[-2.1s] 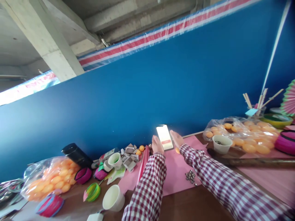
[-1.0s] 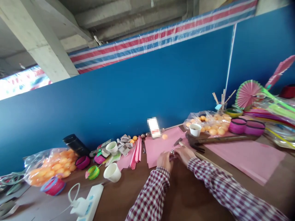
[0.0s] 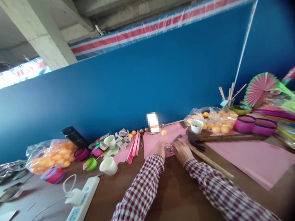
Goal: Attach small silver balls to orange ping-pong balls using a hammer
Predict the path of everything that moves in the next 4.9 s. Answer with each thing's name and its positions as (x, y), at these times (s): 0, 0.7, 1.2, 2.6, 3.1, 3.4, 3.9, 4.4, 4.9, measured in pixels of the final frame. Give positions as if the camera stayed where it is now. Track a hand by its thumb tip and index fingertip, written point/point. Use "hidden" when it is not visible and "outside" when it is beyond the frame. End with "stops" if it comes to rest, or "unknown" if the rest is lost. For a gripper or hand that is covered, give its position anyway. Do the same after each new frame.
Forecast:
orange ping-pong ball: (164, 133) (164, 133) (164, 133) (163, 133) (164, 151) (162, 153) (164, 153) stops
left hand: (168, 146)/(169, 145) (167, 151)/(170, 151) (163, 152)/(167, 152) (167, 159)/(168, 152) (162, 155)/(160, 147) (161, 155)/(160, 149) (160, 155)/(160, 148) (160, 155)/(162, 149) (164, 157)/(165, 153)
right hand: (173, 147)/(171, 145) (173, 148)/(172, 148) (175, 146)/(172, 145) (160, 136)/(161, 133) (165, 152)/(163, 149) (164, 155)/(161, 150) stops

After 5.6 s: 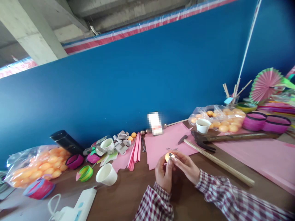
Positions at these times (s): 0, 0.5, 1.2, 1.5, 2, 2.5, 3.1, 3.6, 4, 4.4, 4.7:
orange ping-pong ball: (169, 157) (168, 157) (168, 157) (168, 157) (168, 157) (168, 157) (168, 157) (167, 157) (168, 157) (160, 155) (155, 157)
small silver ball: (171, 157) (170, 156) (170, 156) (169, 156) (169, 156) (169, 155) (169, 156) (169, 156) (169, 155) (163, 154) (163, 155)
left hand: (171, 161)/(172, 155) (170, 160)/(170, 153) (169, 159)/(171, 153) (168, 159)/(171, 155) (169, 159)/(172, 155) (168, 159)/(171, 155) (168, 159)/(171, 154) (168, 159)/(171, 155) (169, 159)/(170, 153) (163, 157)/(161, 153) (158, 157)/(157, 152)
right hand: (174, 159)/(169, 152) (173, 159)/(168, 152) (172, 158)/(168, 153) (172, 158)/(168, 153) (172, 159)/(168, 154) (172, 159)/(168, 154) (172, 159)/(168, 154) (172, 159)/(167, 154) (172, 159)/(167, 153) (172, 150)/(169, 142) (156, 133)/(153, 127)

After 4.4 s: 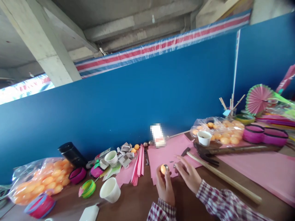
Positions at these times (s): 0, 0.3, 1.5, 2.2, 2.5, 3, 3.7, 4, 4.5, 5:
orange ping-pong ball: (164, 169) (160, 171) (166, 172) (170, 172) (170, 172) (170, 173) (170, 173) (175, 177) (196, 195) (197, 197)
small silver ball: (167, 168) (167, 168) (169, 171) (173, 171) (174, 171) (173, 172) (173, 172) hidden hidden hidden
left hand: (167, 170)/(165, 166) (162, 170)/(161, 165) (167, 172)/(170, 170) (172, 173)/(173, 170) (173, 173)/(174, 170) (172, 173)/(174, 171) (172, 173)/(174, 169) (178, 177)/(178, 172) (201, 206)/(198, 187) (203, 208)/(198, 189)
right hand: (176, 163)/(173, 154) (160, 145)/(157, 140) (180, 171)/(175, 165) (180, 175)/(173, 170) (180, 175)/(174, 170) (180, 176)/(174, 170) (180, 175)/(174, 169) (185, 163)/(181, 157) (184, 167)/(181, 164) (180, 163)/(179, 163)

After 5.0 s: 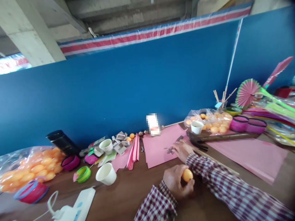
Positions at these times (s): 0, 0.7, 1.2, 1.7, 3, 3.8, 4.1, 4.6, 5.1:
orange ping-pong ball: (187, 175) (187, 175) (183, 171) (177, 165) (164, 155) (167, 153) stops
left hand: (192, 183)/(189, 168) (191, 182)/(189, 168) (187, 177)/(185, 165) (181, 168)/(179, 161) (166, 157)/(162, 150) (168, 157)/(164, 150) stops
right hand: (173, 149)/(172, 149) (179, 148)/(176, 150) (176, 150)/(175, 152) (175, 150)/(176, 152) (177, 150)/(176, 153) (174, 155)/(175, 155) stops

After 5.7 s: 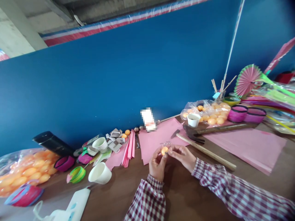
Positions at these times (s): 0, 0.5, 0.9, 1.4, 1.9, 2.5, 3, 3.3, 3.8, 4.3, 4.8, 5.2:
right hand: (170, 152)/(171, 155) (170, 152)/(171, 156) (170, 153)/(171, 156) (170, 153)/(171, 156) (170, 153)/(171, 157) (171, 153)/(171, 156) (171, 153)/(171, 156) (171, 153)/(171, 155) (171, 154)/(171, 156) (171, 153)/(168, 149) (172, 153)/(168, 149) (171, 152)/(172, 153)

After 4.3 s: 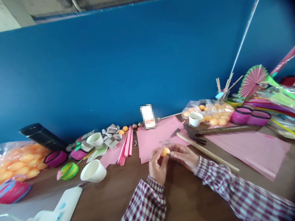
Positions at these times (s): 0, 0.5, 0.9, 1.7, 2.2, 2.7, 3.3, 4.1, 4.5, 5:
left hand: (167, 156)/(166, 147) (168, 156)/(166, 147) (168, 155)/(166, 147) (167, 156)/(166, 147) (161, 153)/(158, 146) (164, 153)/(159, 147) (163, 153)/(161, 146) (165, 154)/(163, 147) stops
right hand: (172, 153)/(169, 148) (173, 154)/(168, 148) (172, 152)/(172, 153) (172, 152)/(172, 155) (174, 146)/(174, 148) (172, 148)/(173, 148) (170, 153)/(170, 152) (171, 154)/(172, 157) stops

